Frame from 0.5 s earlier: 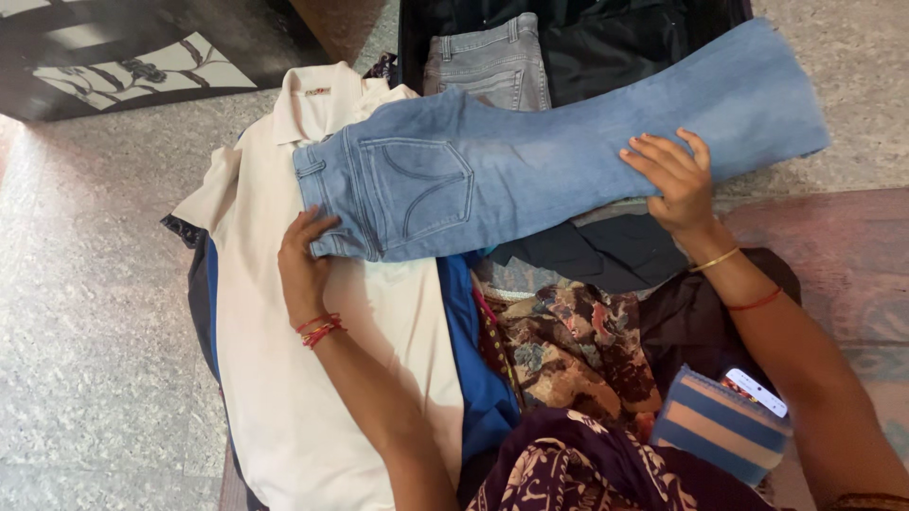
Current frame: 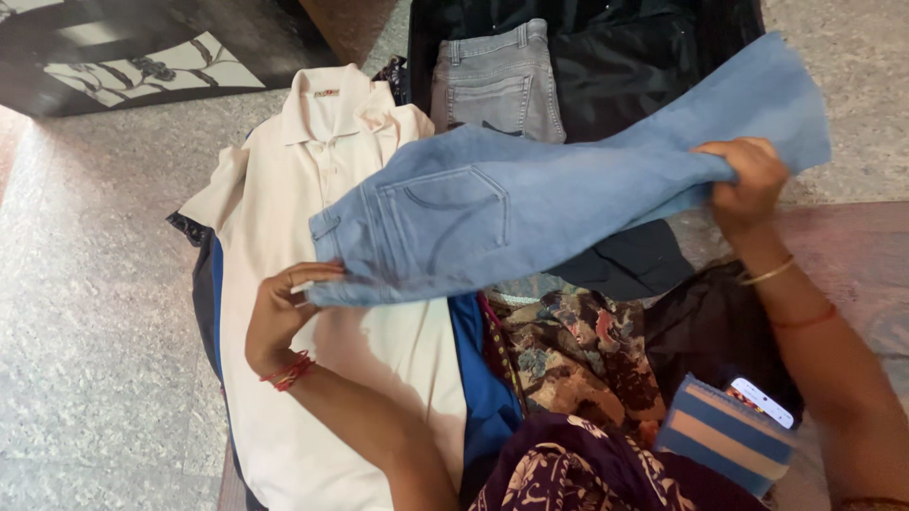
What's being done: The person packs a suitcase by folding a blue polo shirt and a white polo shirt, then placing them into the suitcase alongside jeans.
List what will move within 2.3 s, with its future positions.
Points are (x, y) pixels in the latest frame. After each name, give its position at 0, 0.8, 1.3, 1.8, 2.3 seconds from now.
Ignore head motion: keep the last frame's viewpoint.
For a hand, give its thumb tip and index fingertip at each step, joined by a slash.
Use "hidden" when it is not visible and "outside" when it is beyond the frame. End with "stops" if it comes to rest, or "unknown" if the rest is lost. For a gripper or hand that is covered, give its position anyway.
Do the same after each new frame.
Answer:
light blue jeans: (561, 202) (567, 180) stops
left hand: (332, 299)/(340, 270) (411, 307)/(387, 225) (435, 299)/(396, 226) (425, 293)/(395, 228) (463, 324)/(443, 240)
right hand: (716, 159)/(695, 155) (703, 181)/(694, 161) (690, 172)/(693, 161) (693, 173)/(697, 158) (716, 162)/(774, 126)

